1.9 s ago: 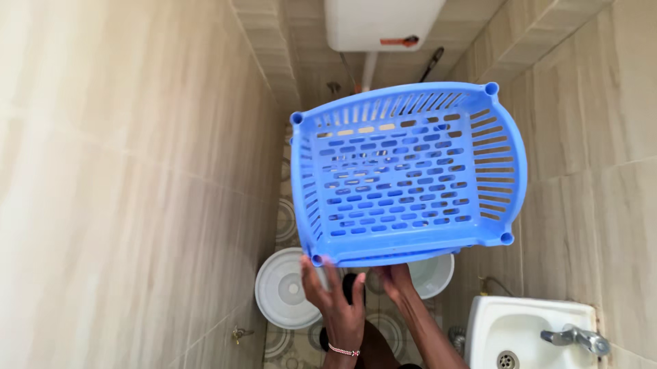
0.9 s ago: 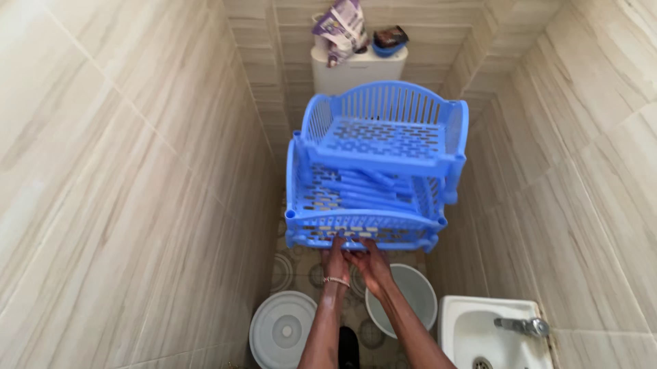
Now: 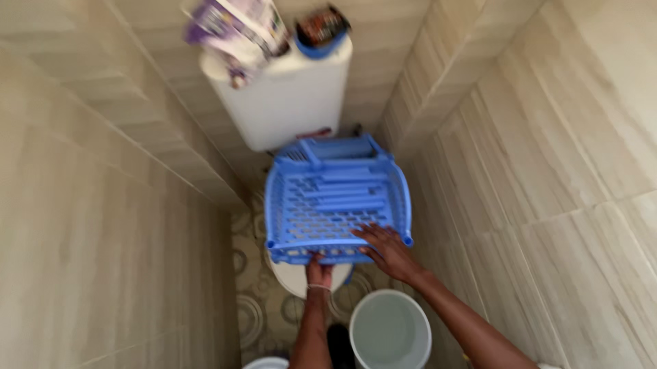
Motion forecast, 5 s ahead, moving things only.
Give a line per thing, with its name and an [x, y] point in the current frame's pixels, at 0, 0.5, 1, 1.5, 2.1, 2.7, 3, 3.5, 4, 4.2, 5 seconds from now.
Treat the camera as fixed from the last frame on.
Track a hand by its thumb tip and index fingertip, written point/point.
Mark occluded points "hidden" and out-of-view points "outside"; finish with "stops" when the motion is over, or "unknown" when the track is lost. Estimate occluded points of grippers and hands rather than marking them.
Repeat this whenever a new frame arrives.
single blue plastic rack basket: [328, 151] [328, 151] [328, 151] [374, 190] [387, 211] [387, 211] [387, 211] [387, 211] [387, 211] [387, 211] [394, 206]
nested blue baskets holding rods: [337, 207] [354, 227] [359, 252] [361, 258] [381, 258] [381, 258] [381, 258] [381, 258] [381, 258] [381, 258] [370, 284]
blue plastic rod: [348, 277] [348, 277] [348, 277] [348, 277] [348, 277] [348, 277] [363, 301] [364, 304] [388, 313] [382, 293] [382, 293]
left hand: [319, 247]/[316, 239] [325, 260]/[329, 251] [337, 288]/[340, 281] [347, 302]/[346, 296] [368, 331]/[375, 325] [377, 348]/[375, 337] [368, 336]/[368, 331] [364, 337]/[362, 333] [364, 328]/[354, 315] [362, 312]/[345, 299] [397, 348]/[391, 318]
right hand: [363, 253]/[357, 232] [388, 284]/[381, 260] [390, 303]/[378, 289] [412, 195]/[428, 176] [420, 311]/[413, 309] [395, 351]/[395, 339] [395, 331]/[400, 319] [377, 321]/[382, 315] [407, 315]/[407, 312] [396, 301]/[393, 308] [428, 216]/[428, 211]

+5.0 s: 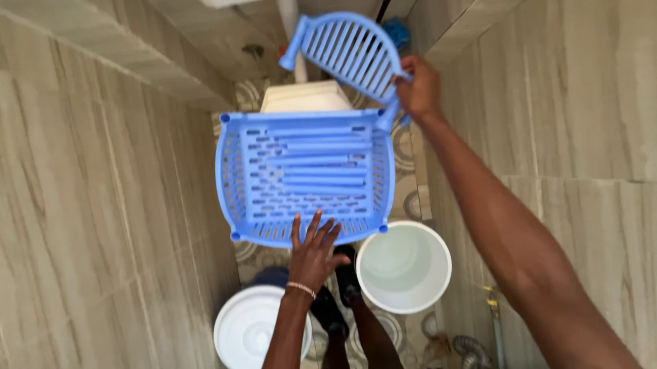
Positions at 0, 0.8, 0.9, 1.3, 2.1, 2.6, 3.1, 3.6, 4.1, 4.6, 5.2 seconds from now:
single blue plastic rack basket: [349, 56] [320, 142] [300, 151] [309, 166] [306, 179] [308, 168] [305, 172] [309, 173] [375, 113] [500, 96] outside
nested blue baskets holding rods: [306, 176] [299, 226] [302, 238] [390, 164] [390, 164] [395, 166] [391, 167] [414, 174] [591, 159] outside outside
left hand: [343, 256]/[336, 222] [318, 244]/[313, 231] [308, 250]/[306, 237] [293, 297]/[279, 287] [337, 307]/[348, 287] [321, 313]/[322, 295] [298, 233]/[294, 224] [296, 248]/[290, 238] [330, 314]/[324, 301] outside [264, 345]/[246, 307]
right hand: [396, 78]/[398, 69] [407, 254]/[392, 234] [391, 265]/[375, 249] [379, 273]/[362, 256] [335, 295]/[331, 281] [331, 238]/[329, 234] [325, 223]/[322, 217] [330, 246]/[328, 242] [388, 309]/[384, 305] outside outside

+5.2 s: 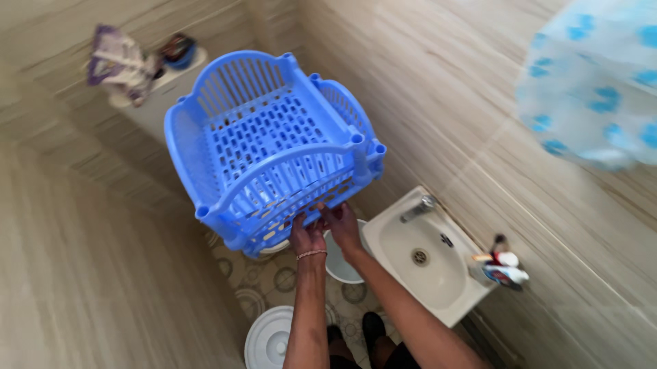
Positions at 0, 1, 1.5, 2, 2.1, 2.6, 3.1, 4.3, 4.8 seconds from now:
single blue plastic rack basket: [269, 141] [300, 168] [315, 171] [342, 174] [342, 175] [330, 175] [283, 189] [245, 195] [239, 198]
nested blue baskets holding rods: [347, 118] [376, 137] [393, 133] [426, 150] [427, 151] [417, 151] [348, 140] [299, 147] [298, 150]
left hand: [304, 216]/[299, 209] [339, 230]/[347, 225] [378, 239]/[370, 231] [374, 240]/[376, 229] [383, 248]/[379, 236] [351, 243]/[352, 233] [316, 247]/[305, 237] [261, 248]/[267, 240] [254, 252]/[263, 242]
right hand: [321, 204]/[324, 208] [349, 229]/[363, 219] [404, 255]/[421, 238] [521, 348]/[567, 362] [526, 355]/outside [485, 333]/[524, 336] [322, 229]/[316, 224] [279, 232]/[276, 229] [282, 235]/[279, 230]

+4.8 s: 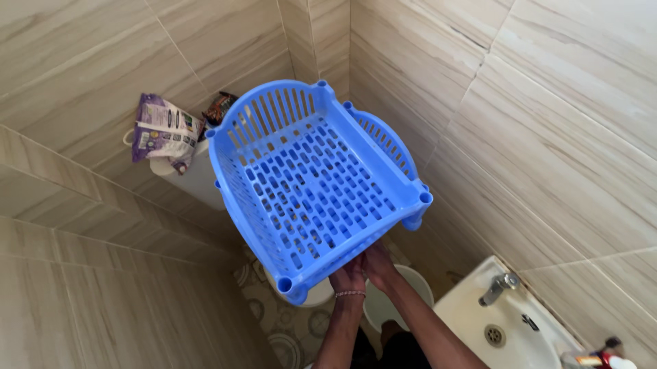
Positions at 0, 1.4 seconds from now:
single blue plastic rack basket: [313, 190] [363, 211]
nested blue baskets holding rods: [385, 141] [454, 185]
left hand: [328, 250]/[336, 240] [358, 286]/[364, 279]
right hand: [361, 235]/[356, 229] [404, 283]/[401, 273]

